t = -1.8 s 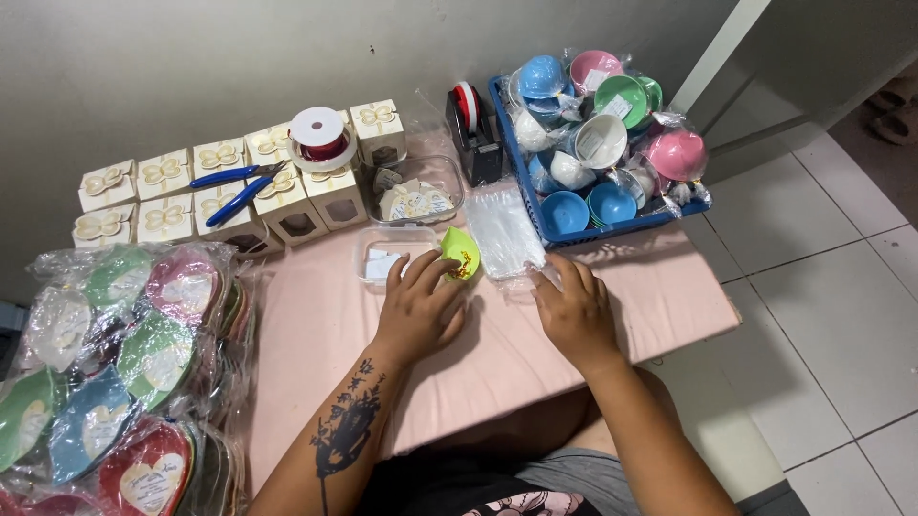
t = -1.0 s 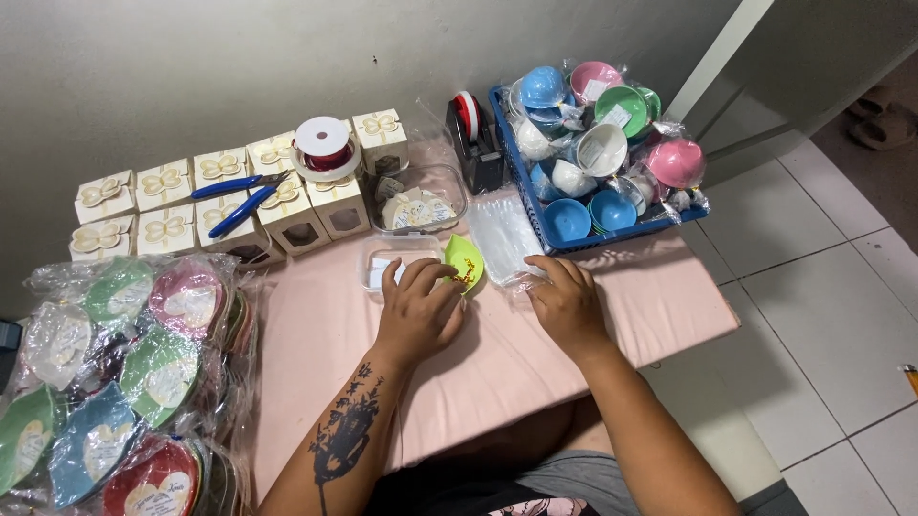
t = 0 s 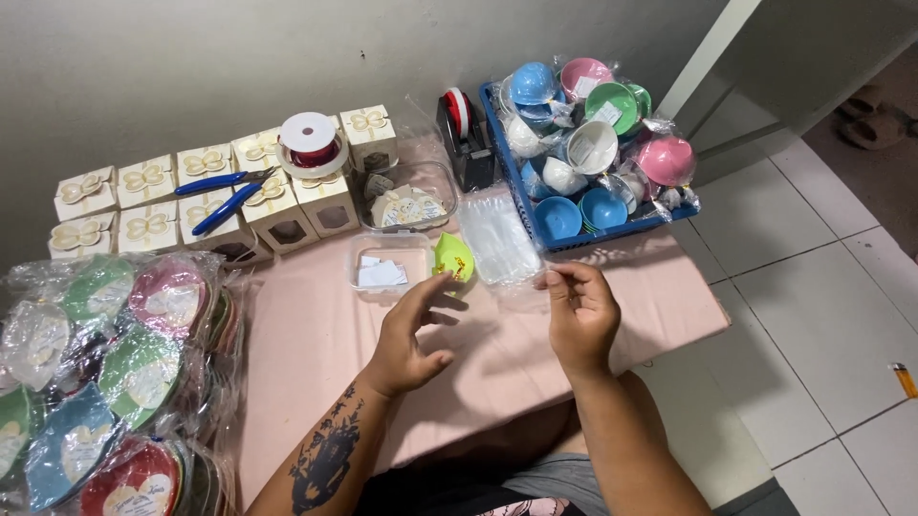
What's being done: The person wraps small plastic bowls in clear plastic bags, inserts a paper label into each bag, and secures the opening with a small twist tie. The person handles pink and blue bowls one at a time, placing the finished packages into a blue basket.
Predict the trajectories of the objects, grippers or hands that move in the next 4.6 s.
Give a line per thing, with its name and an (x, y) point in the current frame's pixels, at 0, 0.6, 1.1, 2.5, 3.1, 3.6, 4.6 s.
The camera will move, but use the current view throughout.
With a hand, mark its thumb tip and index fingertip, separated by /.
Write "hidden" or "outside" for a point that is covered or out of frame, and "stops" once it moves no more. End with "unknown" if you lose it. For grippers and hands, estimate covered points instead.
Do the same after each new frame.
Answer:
small blue plastic bowl: (556, 218) (556, 218) (556, 218) (564, 205) (453, 259) (401, 251) (411, 261)
clear plastic bag: (514, 287) (465, 284) (435, 287) (409, 269) (379, 254) (368, 246) (406, 261)
left hand: (458, 364)/(450, 273) (405, 274)/(407, 267) (415, 273)/(432, 248) (377, 265)/(400, 246) (342, 259)/(362, 232) (373, 260)/(341, 237) (391, 262)/(380, 235)
right hand: (553, 272)/(555, 267) (510, 272)/(505, 264) (457, 322)/(449, 314) (594, 195)/(598, 203) (481, 246)/(492, 257) (426, 233)/(427, 240) (439, 227)/(433, 226)

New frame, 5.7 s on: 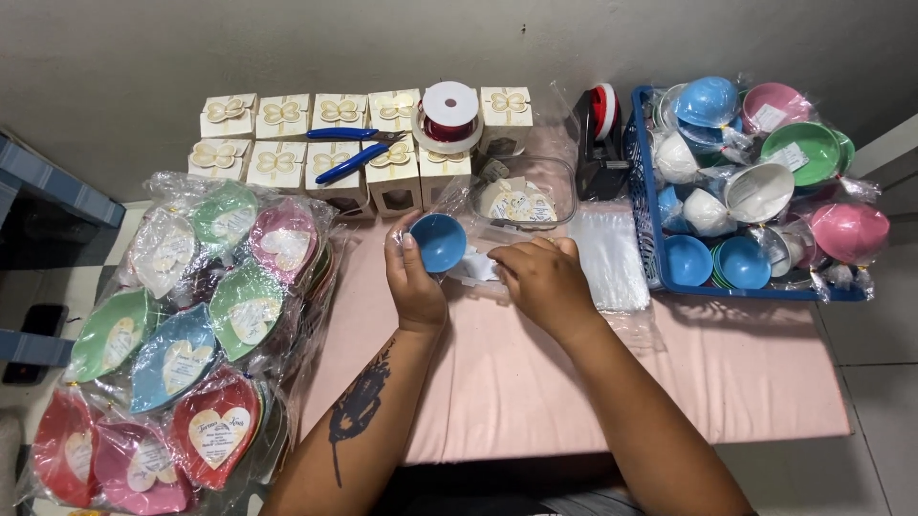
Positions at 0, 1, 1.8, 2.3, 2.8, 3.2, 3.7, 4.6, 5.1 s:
small blue plastic bowl: (438, 242) (444, 241) (481, 264) (472, 259) (490, 263) (495, 261) (449, 247) (486, 273) (486, 279)
clear plastic bag: (448, 241) (452, 238) (492, 260) (485, 258) (494, 260) (500, 261) (461, 245) (497, 265) (495, 272)
small white paper label: hidden (537, 245) (529, 254) (491, 257) (488, 273) (495, 270) hidden hidden hidden
left hand: (406, 241)/(416, 215) (415, 240)/(420, 212) (476, 256)/(474, 229) (468, 251)/(464, 223) (472, 249)/(482, 229) (525, 294)/(505, 230) (441, 253)/(444, 213) (510, 287)/(505, 241) (502, 287)/(507, 248)
right hand: (503, 270)/(496, 261) (541, 238)/(537, 230) (541, 243)/(544, 234) (542, 246)/(524, 246) (524, 259)/(527, 249) (524, 249)/(525, 247) (524, 260)/(522, 238) (510, 264)/(502, 255) (521, 262)/(509, 256)

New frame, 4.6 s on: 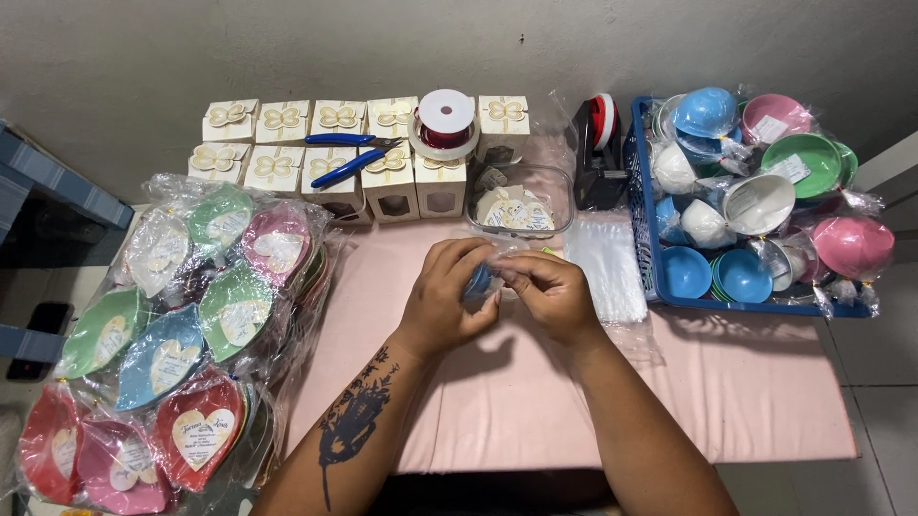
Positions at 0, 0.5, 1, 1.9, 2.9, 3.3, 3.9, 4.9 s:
left hand: (502, 295)/(497, 248) (495, 294)/(500, 256) (483, 281)/(487, 250) (498, 289)/(495, 254) (498, 286)/(498, 255) (487, 285)/(492, 272) (490, 288)/(491, 274) (483, 283)/(488, 267)
right hand: (501, 271)/(494, 262) (513, 270)/(501, 264) (508, 271)/(510, 252) (490, 294)/(493, 258) (504, 278)/(510, 272) (511, 277)/(511, 269) (495, 287)/(488, 284) (491, 296)/(483, 277)

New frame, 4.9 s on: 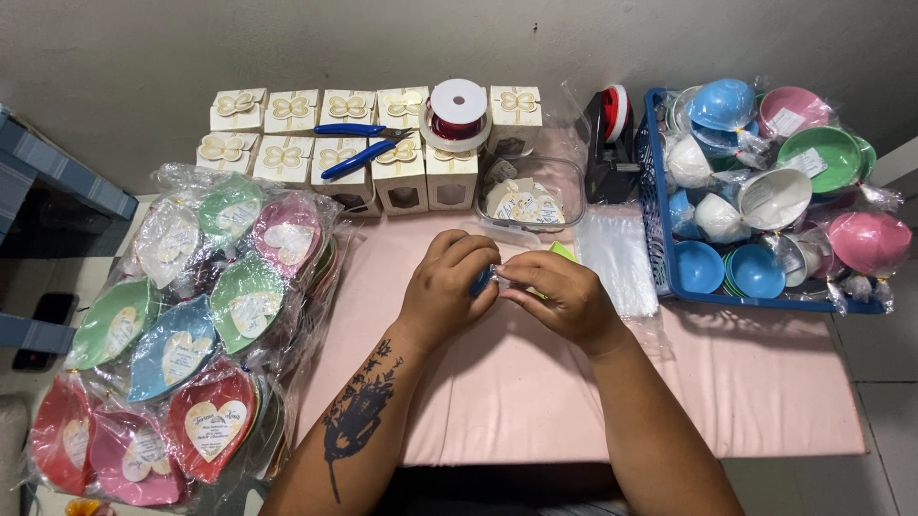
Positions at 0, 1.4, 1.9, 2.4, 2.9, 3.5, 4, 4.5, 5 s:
small blue plastic bowl: (478, 280) (501, 245) (496, 261) (494, 275) (489, 266) (484, 276) (497, 254) (487, 253) (486, 277)
clear plastic bag: (488, 277) (506, 249) (502, 261) (498, 275) (495, 266) (490, 278) (498, 255) (490, 258) (491, 277)
left hand: (494, 276)/(499, 261) (468, 263)/(453, 212) (490, 268)/(499, 234) (507, 296)/(511, 249) (505, 286)/(500, 263) (501, 280)/(496, 281) (507, 269)/(506, 239) (503, 274)/(494, 285) (506, 286)/(504, 250)
right hand: (503, 290)/(495, 270) (545, 250)/(540, 249) (526, 270)/(520, 273) (519, 273)/(516, 276) (519, 267)/(513, 260) (510, 274)/(504, 276) (517, 270)/(512, 267) (512, 275)/(509, 278) (516, 277)/(514, 278)

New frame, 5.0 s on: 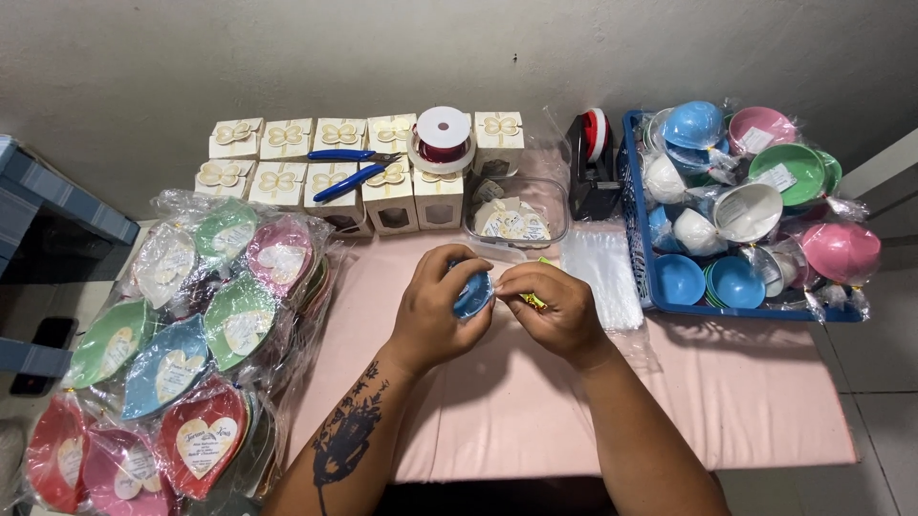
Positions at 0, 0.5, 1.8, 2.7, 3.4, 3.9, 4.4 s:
small blue plastic bowl: (472, 292) (494, 246) (492, 344) (499, 349) (492, 351) (499, 342) (488, 327)
clear plastic bag: (476, 292) (497, 249) (495, 341) (502, 343) (497, 348) (503, 338) (490, 325)
small white paper label: hidden (478, 253) (489, 352) (498, 354) (492, 354) (494, 346) (487, 332)
left hand: (491, 301)/(489, 265) (457, 289)/(422, 236) (509, 325)/(507, 319) (515, 319)/(514, 322) (519, 319)/(517, 325) (512, 308)/(515, 314) (490, 291)/(496, 303)
right hand: (501, 292)/(498, 292) (534, 256)/(533, 253) (511, 310)/(508, 305) (517, 277)/(502, 273) (515, 302)/(512, 303) (514, 281)/(521, 295) (545, 297)/(543, 291)

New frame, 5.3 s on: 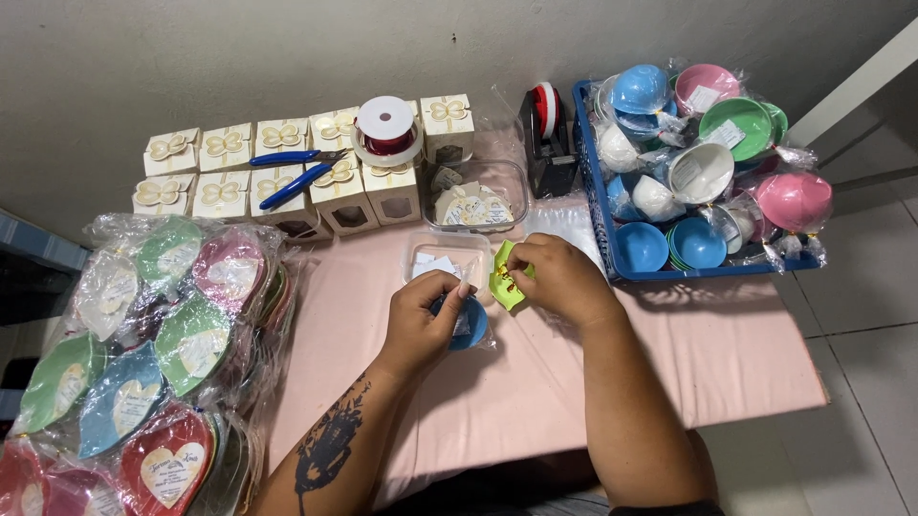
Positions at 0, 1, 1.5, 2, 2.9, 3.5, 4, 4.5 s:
small twist tie: (509, 272) (468, 284) (468, 283) (466, 286) (472, 278) (467, 278) stops
left hand: (461, 286)/(469, 298) (464, 284)/(472, 280) (463, 287)/(466, 270) (467, 291)/(466, 282) (465, 290)/(465, 283) (463, 280)/(466, 282) (467, 284)/(466, 284) (454, 277)/(454, 281)
right hand: (518, 273)/(517, 272) (473, 281)/(475, 278) (474, 280)/(478, 278) (471, 284)/(466, 273) (476, 269)/(473, 265) stops

